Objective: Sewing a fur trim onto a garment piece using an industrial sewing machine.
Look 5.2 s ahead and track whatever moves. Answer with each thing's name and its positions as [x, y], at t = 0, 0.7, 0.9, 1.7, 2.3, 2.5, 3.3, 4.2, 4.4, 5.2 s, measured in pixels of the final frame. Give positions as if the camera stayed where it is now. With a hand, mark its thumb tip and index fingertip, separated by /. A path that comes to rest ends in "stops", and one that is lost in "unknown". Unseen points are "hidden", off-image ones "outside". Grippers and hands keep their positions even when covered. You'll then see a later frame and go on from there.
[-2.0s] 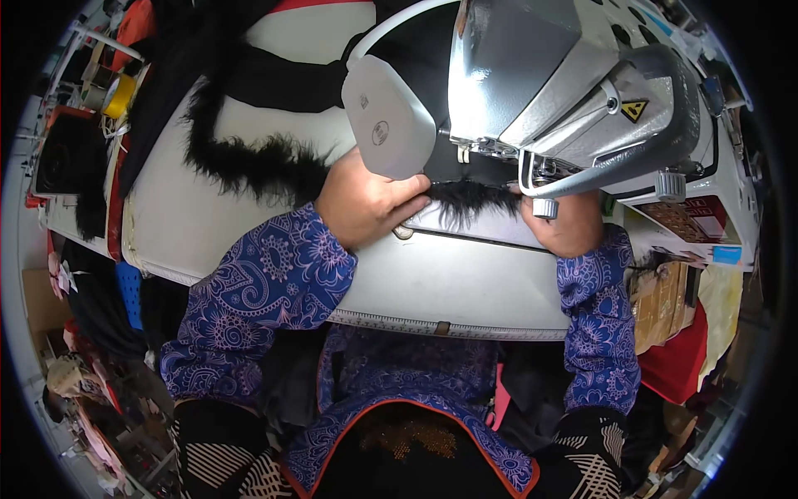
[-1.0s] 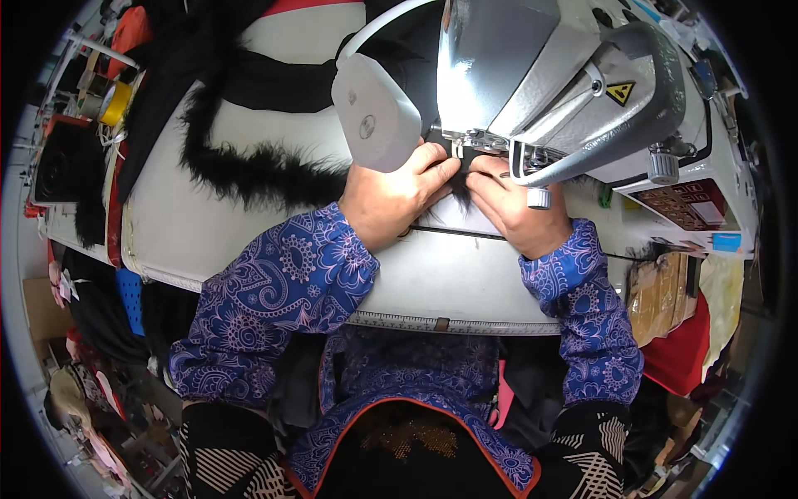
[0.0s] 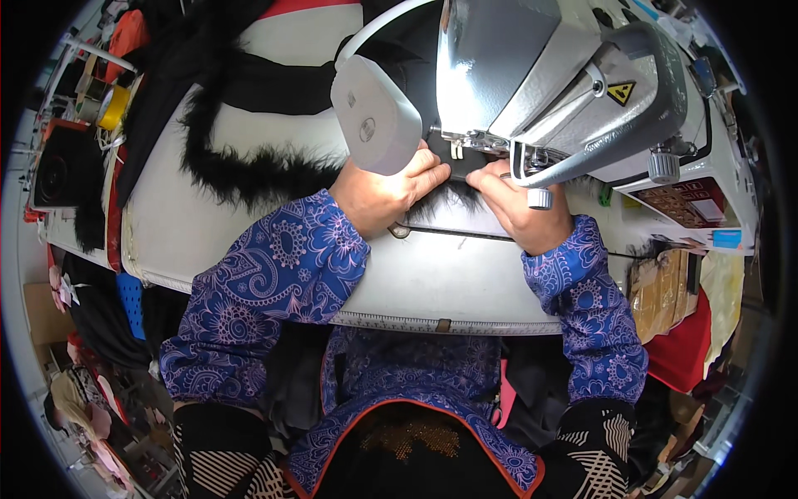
black fur trim: [289, 176] [282, 165] [283, 166] [278, 161] [286, 168] [285, 173] [290, 189] [305, 159] [303, 159] [298, 161]
black garment piece: [418, 75] [408, 67] [407, 68] [409, 73] [416, 64] [414, 75] [419, 108] [416, 93] [421, 86] [412, 98]
left hand: [421, 186]/[439, 169] [426, 151]/[434, 139] [427, 152]/[435, 142] [404, 159]/[409, 142] [415, 205]/[408, 188] [421, 199]/[427, 174] [423, 210]/[430, 163] [433, 180]/[447, 169] [431, 186]/[447, 173] [414, 199]/[440, 190]
right hand: [488, 191]/[476, 177] [482, 166]/[470, 153] [484, 167]/[471, 154] [501, 172]/[489, 161] [489, 191]/[474, 169] [484, 194]/[468, 170] [525, 177]/[528, 163] [492, 206]/[476, 178] [490, 211]/[476, 187] [484, 211]/[483, 196]

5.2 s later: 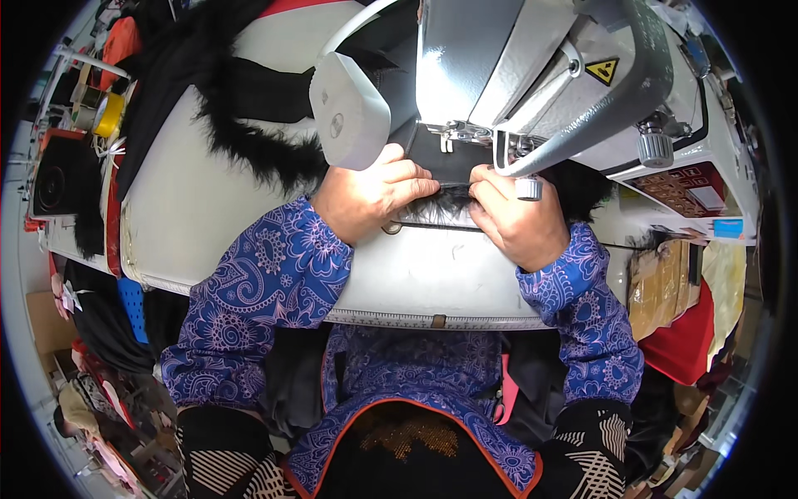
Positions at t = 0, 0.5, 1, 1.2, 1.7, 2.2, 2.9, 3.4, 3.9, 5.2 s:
black fur trim: [287, 161] [289, 160] [274, 149] [273, 149] [276, 146] [302, 137] [302, 137] [299, 130] [299, 142] [287, 126]
black garment piece: [399, 94] [405, 83] [392, 65] [388, 65] [393, 62] [402, 97] [399, 97] [396, 98] [393, 97] [394, 68]
left hand: [405, 195]/[430, 185] [407, 195]/[427, 181] [403, 154]/[421, 145] [403, 153]/[421, 143] [410, 146]/[420, 138] [398, 198]/[409, 178] [417, 194]/[436, 177] [428, 201]/[438, 188] [420, 198]/[427, 184] [420, 153]/[417, 136]
right hand: [477, 205]/[474, 189] [488, 207]/[475, 196] [466, 161]/[466, 152] [467, 158]/[467, 148] [469, 156]/[473, 149] [512, 195]/[512, 186] [470, 205]/[470, 193] [473, 201]/[476, 192] [482, 212]/[468, 199] [479, 163]/[470, 158]

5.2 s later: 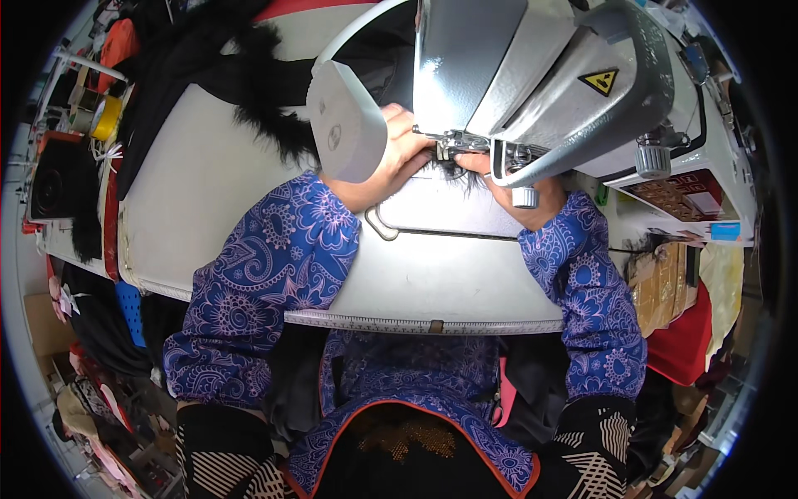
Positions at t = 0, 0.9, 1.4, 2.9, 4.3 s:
black fur trim: [284, 131] [283, 162] [288, 159] [272, 140] [350, 191]
black garment piece: [390, 72] [402, 107] [407, 104] [384, 69] [407, 113]
left hand: [417, 157]/[414, 141] [415, 208]/[421, 192] [404, 205]/[421, 190] [416, 155]/[423, 142] [301, 171]/[313, 155]
right hand: [475, 167]/[467, 162] [474, 216]/[464, 204] [481, 214]/[469, 198] [465, 172]/[457, 158] [479, 212]/[475, 201]

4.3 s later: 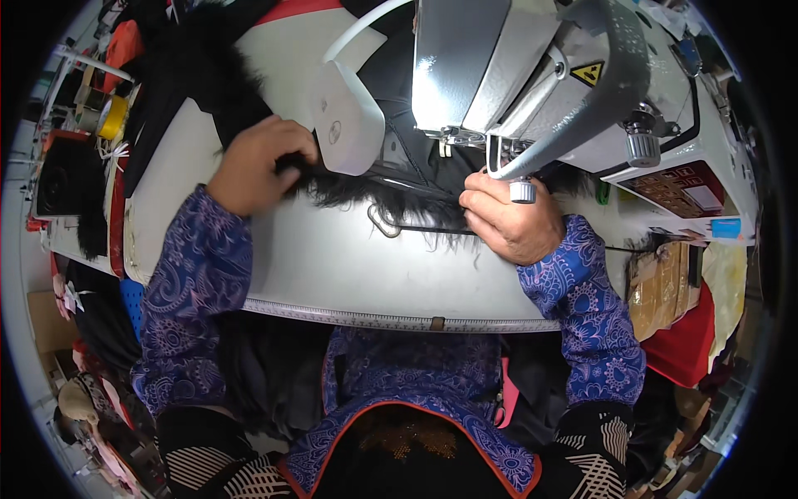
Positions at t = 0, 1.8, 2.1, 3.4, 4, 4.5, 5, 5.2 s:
black fur trim: [343, 190] [286, 218] [294, 226] [224, 180] [245, 201] [243, 197] [242, 192] [238, 192]
black garment piece: [399, 112] [389, 103] [385, 78] [408, 73] [406, 84] [405, 89] [410, 81] [405, 77]
left hand: [297, 170]/[308, 154] [191, 170]/[194, 126] unknown
right hand: [472, 211]/[467, 199] [464, 215]/[440, 193] [465, 215]/[438, 196] [470, 216]/[449, 197] [464, 202]/[457, 190] [463, 201]/[460, 187] [472, 197]/[464, 184] [476, 203]/[458, 191]

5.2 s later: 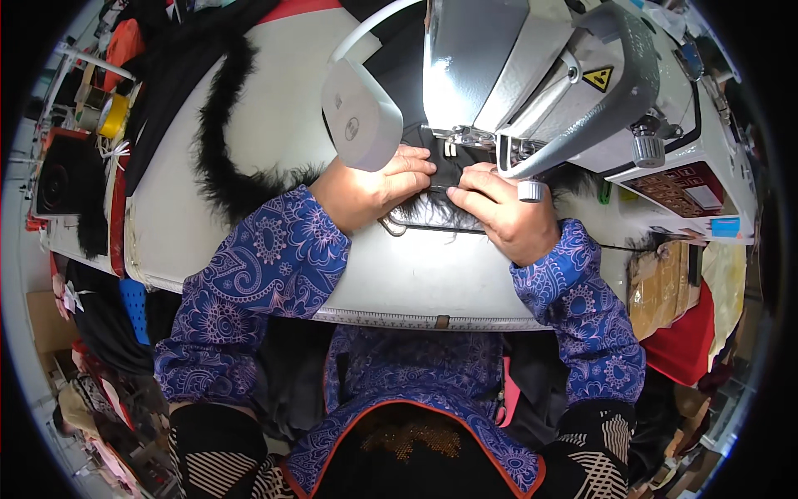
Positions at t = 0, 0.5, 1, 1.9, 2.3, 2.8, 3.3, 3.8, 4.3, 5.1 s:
black fur trim: [239, 196] [235, 184] [237, 184] [275, 175] [271, 178] [266, 175] [265, 174] [260, 165] stops
black garment piece: [405, 77] [394, 68] [395, 70] [410, 84] [400, 84] [396, 93] [400, 94] [400, 87] stops
left hand: [412, 189]/[423, 177] [424, 157]/[437, 146] [424, 157]/[430, 144] [443, 193]/[445, 182] [434, 191]/[437, 179] [416, 186]/[420, 174] [417, 183]/[417, 170] [418, 161]/[421, 149] [417, 165]/[419, 156] [419, 157]/[421, 146]
right hand: [477, 204]/[460, 191] [473, 164]/[464, 157] [474, 166]/[464, 155] [512, 187]/[508, 174] [483, 191]/[471, 180] [474, 193]/[462, 179] [479, 199]/[460, 185] [482, 186]/[461, 171] [487, 181]/[469, 169] [476, 173]/[470, 164]

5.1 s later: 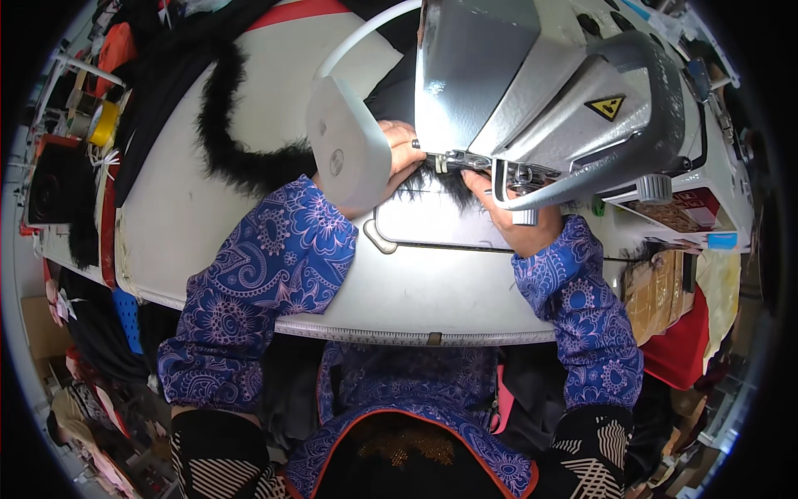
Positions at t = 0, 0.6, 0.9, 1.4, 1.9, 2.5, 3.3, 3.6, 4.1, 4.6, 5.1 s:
black fur trim: [249, 171] [225, 144] [228, 121] [312, 263] [239, 196] [235, 168] [254, 175] [253, 176] [246, 169] [246, 167] [244, 161]
black garment piece: [397, 94] [409, 119] [411, 92] [394, 127] [396, 113] [399, 95] [402, 90] [402, 90] [395, 81] [395, 79] [398, 69]
left hand: [414, 169]/[416, 158] [422, 87]/[438, 76] [389, 75]/[395, 67] [333, 172]/[317, 168] [374, 183]/[382, 158] [386, 150]/[394, 131] [405, 202]/[418, 179] [402, 197]/[415, 183] [405, 172]/[420, 158] [409, 168]/[419, 158] [388, 120]/[403, 109]
right hand: [472, 185]/[466, 176] [482, 189]/[464, 177] [485, 199]/[467, 187] [455, 239]/[450, 224] [462, 223]/[457, 206] [470, 213]/[465, 197] [466, 205]/[464, 193] [472, 209]/[462, 199] [473, 191]/[463, 182] [466, 183]/[467, 177] [473, 177]/[459, 167]

